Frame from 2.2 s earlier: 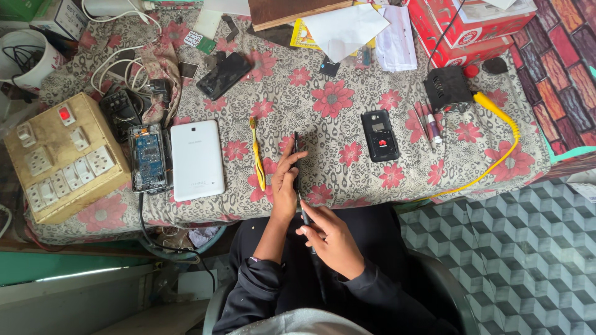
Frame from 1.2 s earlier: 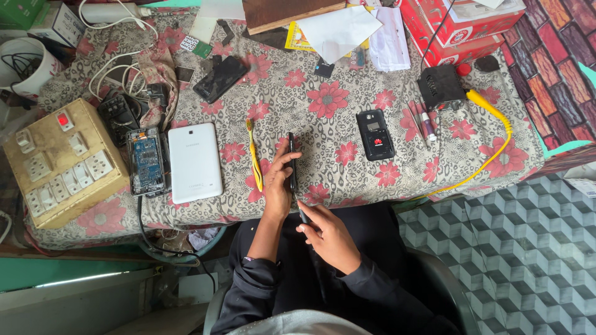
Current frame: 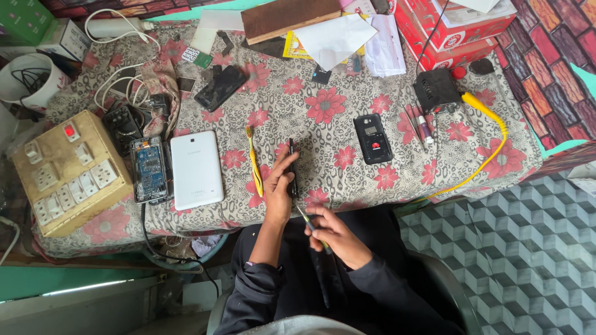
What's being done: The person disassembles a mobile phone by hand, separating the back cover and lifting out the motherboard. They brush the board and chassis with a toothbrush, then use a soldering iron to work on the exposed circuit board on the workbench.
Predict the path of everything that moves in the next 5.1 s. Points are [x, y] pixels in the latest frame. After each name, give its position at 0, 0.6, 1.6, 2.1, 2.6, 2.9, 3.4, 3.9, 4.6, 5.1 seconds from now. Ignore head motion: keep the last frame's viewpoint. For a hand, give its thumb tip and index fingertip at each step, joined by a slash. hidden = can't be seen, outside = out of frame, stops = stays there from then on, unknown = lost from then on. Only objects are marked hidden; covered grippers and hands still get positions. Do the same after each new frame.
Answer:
phone body with green circuit board: [292, 168] [290, 170] [290, 171] [293, 179] [283, 183] [280, 170] stops
black plastic phone mid-frame: [294, 168] [293, 171] [293, 170] [297, 181] [305, 187] [302, 171] [314, 170] [353, 144] stops
small yellow-green screwdriver: [315, 232] [305, 152] [305, 149] [309, 135] [313, 122] [315, 116] [329, 156] [366, 132] [321, 150] [359, 131]
left hand: [290, 178]/[296, 156] [288, 179]/[280, 149] [289, 179]/[284, 153] [294, 179]/[293, 158] [290, 177]/[289, 167] [267, 179]/[272, 166] [271, 176]/[270, 166] [267, 177]/[260, 160] stops
right hand: [315, 231]/[307, 210] [293, 161]/[296, 153] [314, 149]/[301, 144] [299, 150]/[300, 150] [289, 159]/[292, 155] [324, 133]/[314, 122] [315, 166]/[318, 154] [353, 138]/[354, 128] [319, 155]/[323, 150] [356, 136]/[360, 132]

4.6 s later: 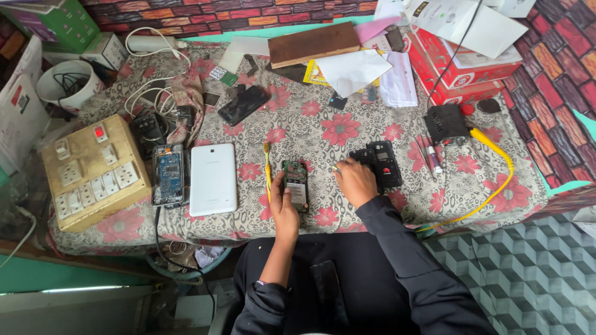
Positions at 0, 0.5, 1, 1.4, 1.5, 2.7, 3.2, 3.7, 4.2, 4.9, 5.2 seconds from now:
phone body with green circuit board: [295, 185] [294, 186] [297, 186] [298, 187] [298, 187] [314, 183] [312, 177] stops
small yellow-green screwdriver: [337, 169] [374, 154] [394, 157] [393, 151] [392, 152] [357, 184] [343, 164] [338, 166] [327, 165] [323, 156] [322, 155]
left hand: [287, 191]/[282, 172] [286, 192]/[283, 174] [289, 191]/[286, 173] [289, 192]/[287, 173] [289, 193]/[286, 174] [315, 229]/[315, 203] [312, 225]/[313, 196] [302, 224]/[308, 198] stops
right hand: [334, 173]/[339, 169] [371, 159]/[375, 156] [389, 162]/[390, 158] [386, 154]/[388, 152] [386, 156]/[388, 153] [349, 186]/[351, 172] [336, 172]/[346, 151] [326, 180]/[350, 152] [319, 175]/[339, 160] [317, 164]/[334, 149] [316, 164]/[333, 148]

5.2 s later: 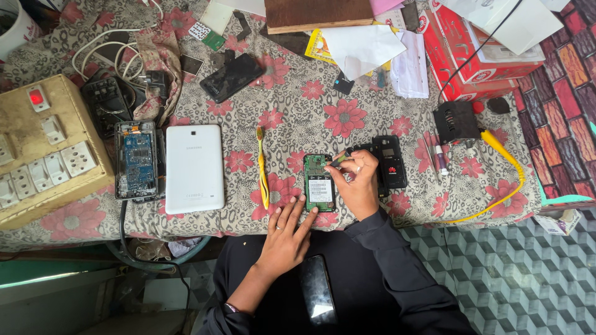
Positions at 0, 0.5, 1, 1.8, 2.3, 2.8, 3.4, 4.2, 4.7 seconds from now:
small yellow-green screwdriver: [339, 159] [334, 165] [339, 166] [338, 158] [338, 157] [338, 157] [340, 158] [351, 147] [334, 164]
right hand: [329, 168]/[354, 153] [325, 174]/[350, 160] [340, 172]/[351, 154] [335, 166]/[345, 147] [338, 166]/[346, 148] [340, 166]/[348, 149] [337, 168]/[347, 144] [347, 162]/[353, 139] [331, 180]/[335, 177]

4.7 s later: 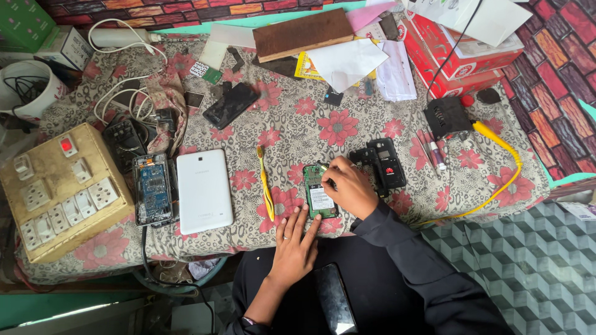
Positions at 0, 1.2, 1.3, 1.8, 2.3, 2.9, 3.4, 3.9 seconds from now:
right hand: [324, 184]/[327, 181] [330, 170]/[333, 148] [329, 171]/[331, 150] [328, 172]/[330, 151] [322, 174]/[338, 155] [324, 173]/[333, 152] [326, 172]/[336, 153] [329, 170]/[338, 151]

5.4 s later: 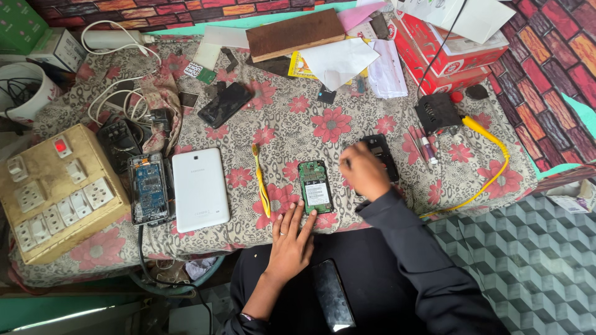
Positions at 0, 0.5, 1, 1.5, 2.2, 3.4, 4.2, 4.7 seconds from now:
small yellow-green screwdriver: [346, 163] [392, 145] [350, 138] [307, 151] [305, 151] [300, 159] [300, 152] [302, 150]
right hand: [340, 164]/[344, 161] [385, 146]/[387, 144] [350, 148]/[344, 131] [306, 161]/[309, 138] [305, 161]/[307, 139] [296, 169]/[299, 145] [300, 162]/[300, 140] [300, 160]/[303, 137]

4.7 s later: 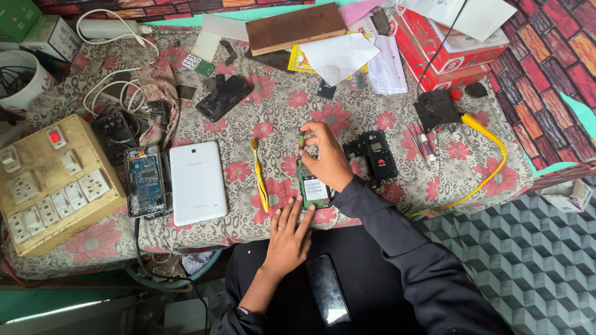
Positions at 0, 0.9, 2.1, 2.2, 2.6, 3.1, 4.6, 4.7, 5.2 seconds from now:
small yellow-green screwdriver: [302, 143] [301, 144] [307, 147] [306, 147] [307, 145] [309, 144] [304, 152] [303, 150] [386, 137]
right hand: [300, 154]/[303, 131] [298, 153]/[303, 130] [305, 156]/[312, 134] [301, 156]/[311, 135] [301, 155]/[313, 135] [304, 153]/[314, 132] [298, 169]/[303, 166] [299, 168]/[304, 164] [379, 144]/[382, 142]

